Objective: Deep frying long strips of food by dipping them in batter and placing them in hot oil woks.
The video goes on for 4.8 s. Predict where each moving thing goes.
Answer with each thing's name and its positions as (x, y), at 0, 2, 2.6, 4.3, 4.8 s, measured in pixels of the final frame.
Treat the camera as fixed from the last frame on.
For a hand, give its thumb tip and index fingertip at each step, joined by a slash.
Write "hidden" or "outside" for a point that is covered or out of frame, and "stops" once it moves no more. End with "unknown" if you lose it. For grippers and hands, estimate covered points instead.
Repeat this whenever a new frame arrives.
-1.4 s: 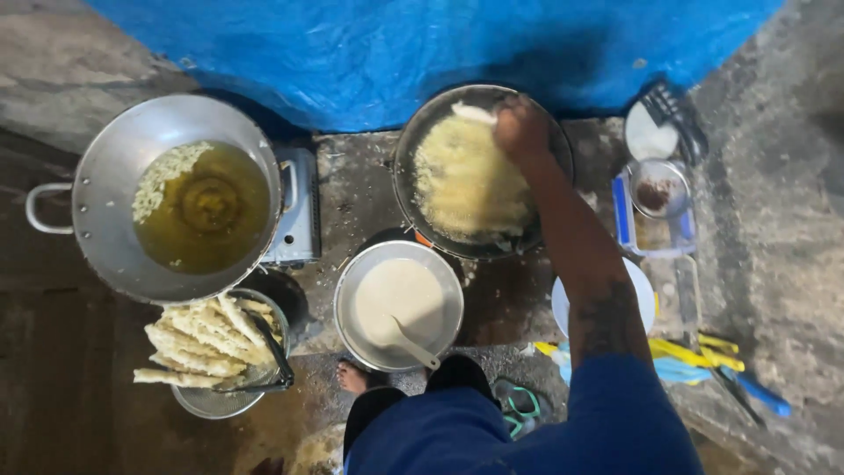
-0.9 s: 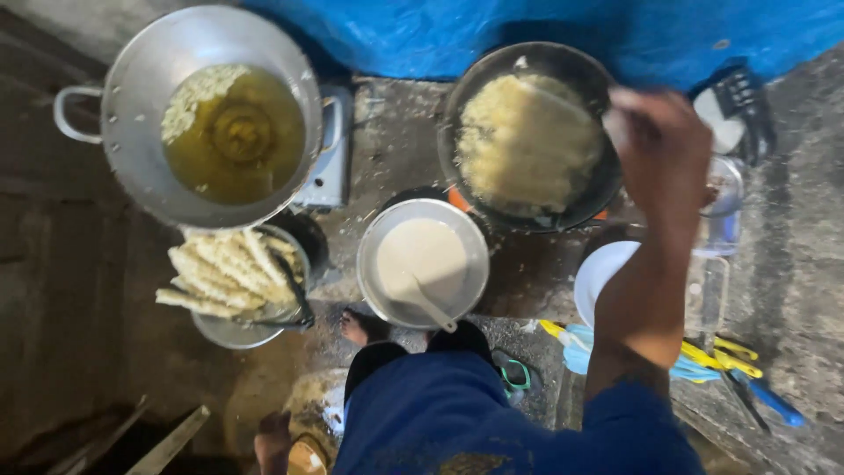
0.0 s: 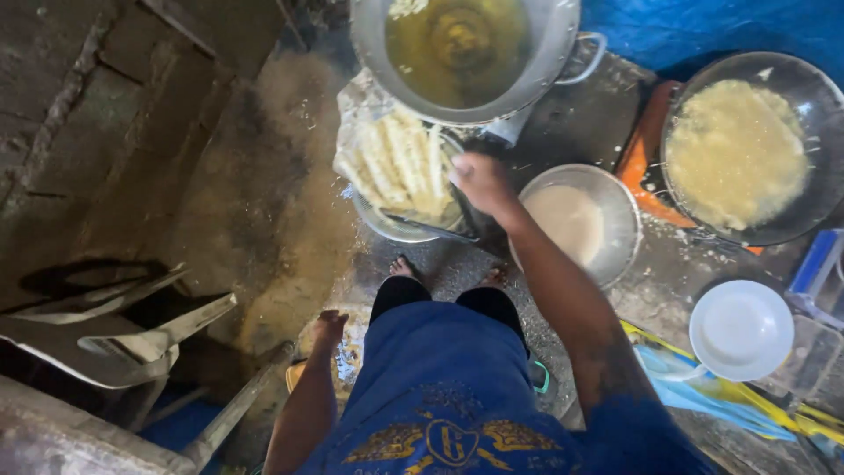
pale battered food strip: hidden (569, 225) (564, 225) (760, 119) (757, 136)
left hand: (355, 308)/(340, 305) (371, 328)/(375, 314) (398, 319)/(401, 304) unknown
right hand: (457, 174)/(457, 163) (579, 240)/(580, 233) (563, 249)/(576, 230) (800, 122)/(800, 127) (802, 144)/(803, 146)

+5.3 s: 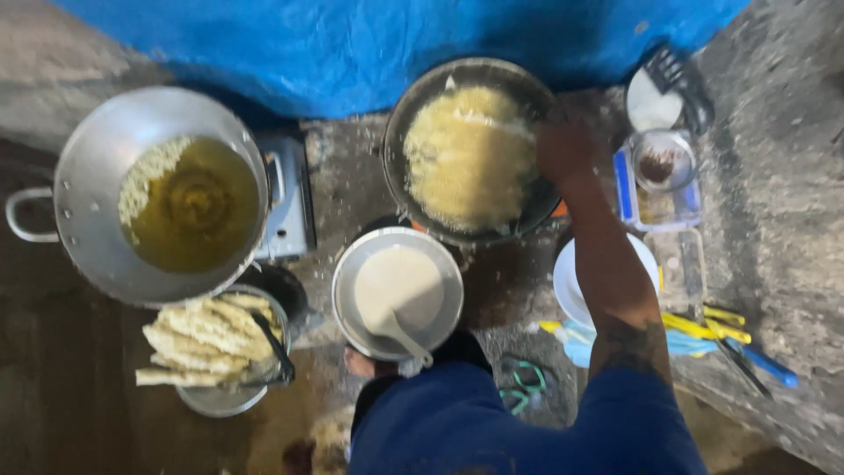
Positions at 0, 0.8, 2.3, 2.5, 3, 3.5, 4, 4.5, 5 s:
metal bowl of white batter: (397, 294) (397, 294) (397, 294) (397, 294) (397, 294) (397, 294) (397, 294) (404, 293) (344, 322)
white plastic spoon: (406, 340) (406, 340) (406, 340) (406, 340) (406, 340) (406, 340) (406, 340) (414, 343) (374, 357)
steel bowl with strainer of fried strips: (227, 352) (227, 352) (227, 352) (227, 352) (227, 352) (221, 346) (238, 344) (239, 351) (242, 392)
black tongs: (276, 355) (276, 355) (276, 355) (276, 355) (276, 355) (266, 369) (286, 353) (288, 366) (294, 433)
pale battered food strip: (501, 125) (519, 140) stops
pale battered food strip: hidden hidden hidden hidden (163, 344) (194, 323) (359, 313) (374, 306) (326, 313)
pale battered food strip: hidden hidden hidden hidden (168, 343) (199, 325) (364, 312) (380, 306) (331, 314)
right hand: (543, 140)/(547, 143) (480, 206)/(471, 197) (257, 339)/(258, 327) (199, 352)/(195, 337) (200, 360)/(212, 334) (233, 327)/(236, 286) (375, 294)/(390, 266) (455, 310)/(458, 305) (400, 339)/(408, 341)

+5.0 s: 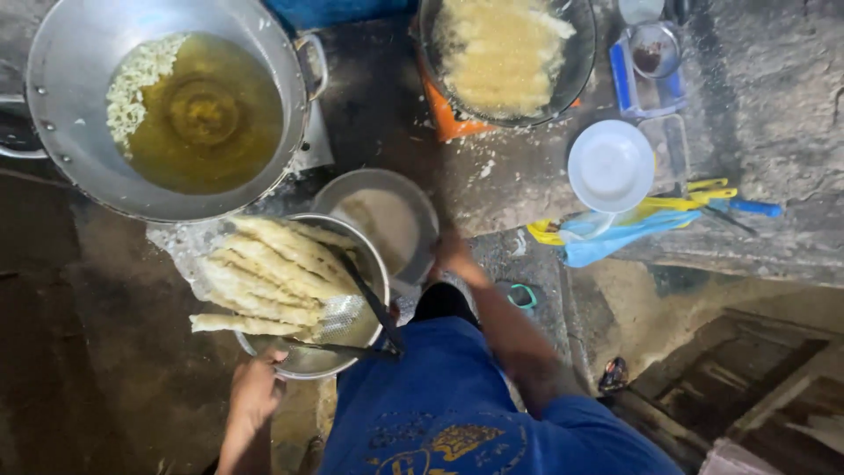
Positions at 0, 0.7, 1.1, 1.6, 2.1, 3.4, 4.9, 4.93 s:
metal bowl of white batter: (380, 231) (343, 240) stops
white plastic spoon: (415, 260) (362, 286) stops
steel bowl with strainer of fried strips: (306, 296) (492, 208) (483, 192) stops
black tongs: (371, 322) (544, 235) (527, 226) stops
pale battered food strip: (363, 222) (338, 241) (338, 241) (338, 241) (332, 234) (353, 222) (343, 241) (343, 241)
pale battered food strip: (369, 222) (344, 238) (344, 238) (344, 238) (336, 231) (356, 226) (347, 248) (347, 248)
left hand: (279, 351)/(292, 352) (479, 234)/(455, 217) (458, 229)/(433, 217) (406, 300)/(413, 291) (277, 340)/(283, 327) (340, 224)/(343, 226) (319, 253)/(334, 240) (318, 253)/(334, 240)
right hand: (430, 247)/(437, 248) (574, 223)/(574, 219) (570, 181)/(568, 162) (383, 253)/(379, 250) (354, 257)/(355, 237) (360, 241)/(358, 228) (364, 251)/(349, 225) (365, 251)/(350, 224)

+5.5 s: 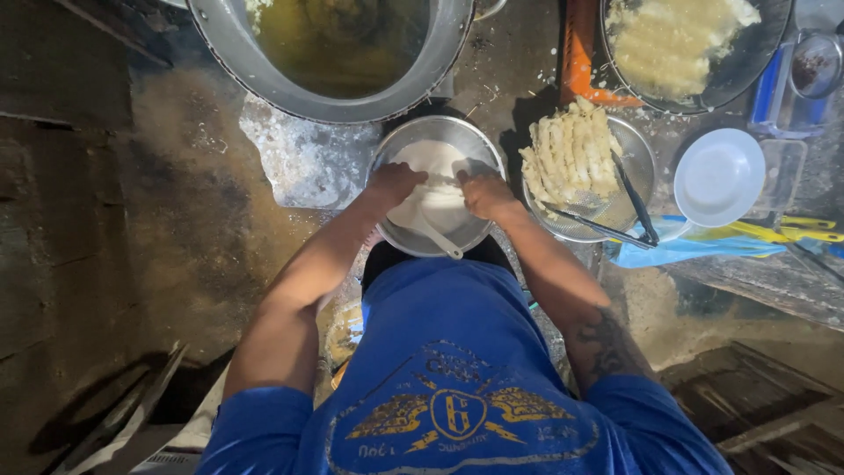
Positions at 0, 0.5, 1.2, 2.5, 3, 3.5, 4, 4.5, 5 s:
pale battered food strip: (440, 189) (439, 179) (435, 178) (347, 46) stops
pale battered food strip: (440, 201) hidden hidden hidden (424, 197) (433, 195) (353, 80) (341, 68) (341, 68)
left hand: (433, 175)/(411, 183) (414, 167)/(415, 159) (412, 173)/(414, 162) (329, 80)/(311, 51) (402, 192)/(405, 187) (405, 191)/(406, 181) (316, 76)/(329, 67) (376, 160)/(369, 137) (454, 194)/(458, 171)
right hand: (465, 198)/(457, 174) (474, 174)/(474, 165) (457, 181)/(452, 166) (452, 98)/(426, 63) (443, 195)/(437, 189) (450, 200)/(450, 195) (393, 92)/(386, 82) (439, 159)/(445, 141) (543, 200)/(565, 169)

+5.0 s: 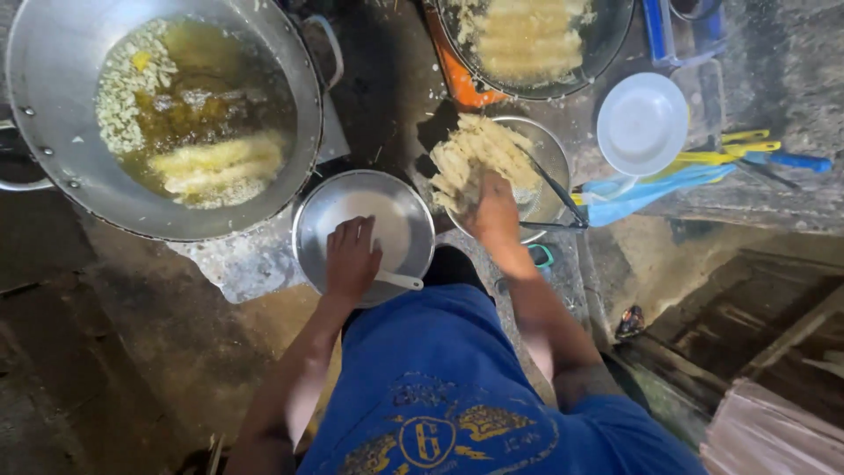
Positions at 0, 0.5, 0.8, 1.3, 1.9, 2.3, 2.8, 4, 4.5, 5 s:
pale battered food strip: (491, 158) (486, 152) (459, 186) (362, 208) (364, 219) (365, 238) (235, 123) hidden hidden hidden
pale battered food strip: (481, 161) (477, 157) (448, 196) (342, 264) (304, 282) (303, 284) (351, 267) (369, 251) (363, 232) (370, 248)
left hand: (377, 243)/(372, 220) (393, 260)/(391, 238) (405, 249)/(403, 225) (359, 276)/(353, 261) (325, 283)/(323, 281) (323, 283)/(320, 280) (351, 271)/(349, 262) (290, 344)/(274, 342) (336, 375)/(325, 378) (287, 361)/(275, 361)
right hand: (466, 215)/(475, 179) (483, 188)/(491, 161) (463, 219)/(459, 196) (379, 218)/(367, 203) (389, 222)/(384, 209) (381, 243)/(380, 230) (273, 126)/(275, 121) (379, 252)/(376, 244) (367, 238)/(346, 228) (383, 244)/(364, 228)

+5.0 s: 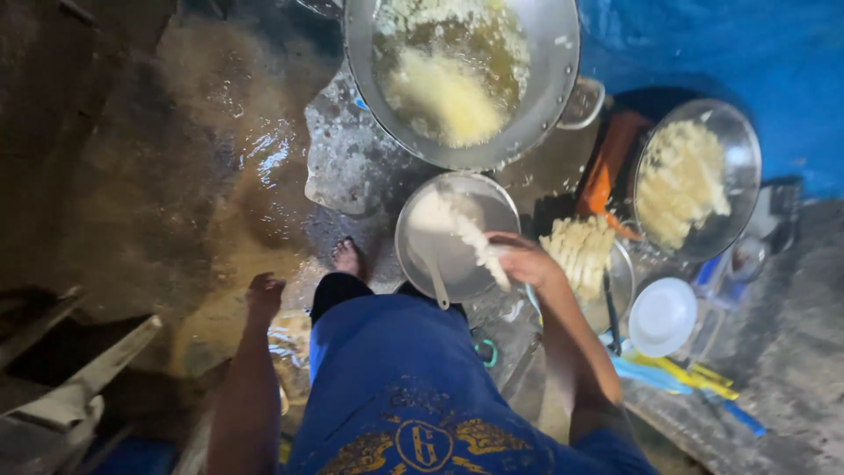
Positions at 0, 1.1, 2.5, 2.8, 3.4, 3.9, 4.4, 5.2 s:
pale battered food strip: hidden hidden (562, 257) (504, 249) (513, 233) (452, 213) (473, 218) (499, 200)
pale battered food strip: hidden hidden (549, 257) (486, 242) (396, 220) (359, 234) (351, 236) (374, 250)
left hand: (287, 274)/(274, 265) (292, 265)/(289, 267) (548, 265)/(549, 227) (494, 240)/(487, 227) (403, 217)/(393, 210) (364, 224)/(348, 220) (358, 228)/(343, 224) (379, 249)/(371, 239)
right hand: (494, 248)/(482, 226) (473, 268)/(470, 249) (554, 257)/(561, 240) (498, 232)/(506, 215) (513, 210)/(521, 208) (448, 230)/(458, 220) (472, 227)/(472, 226) (513, 213)/(502, 201)

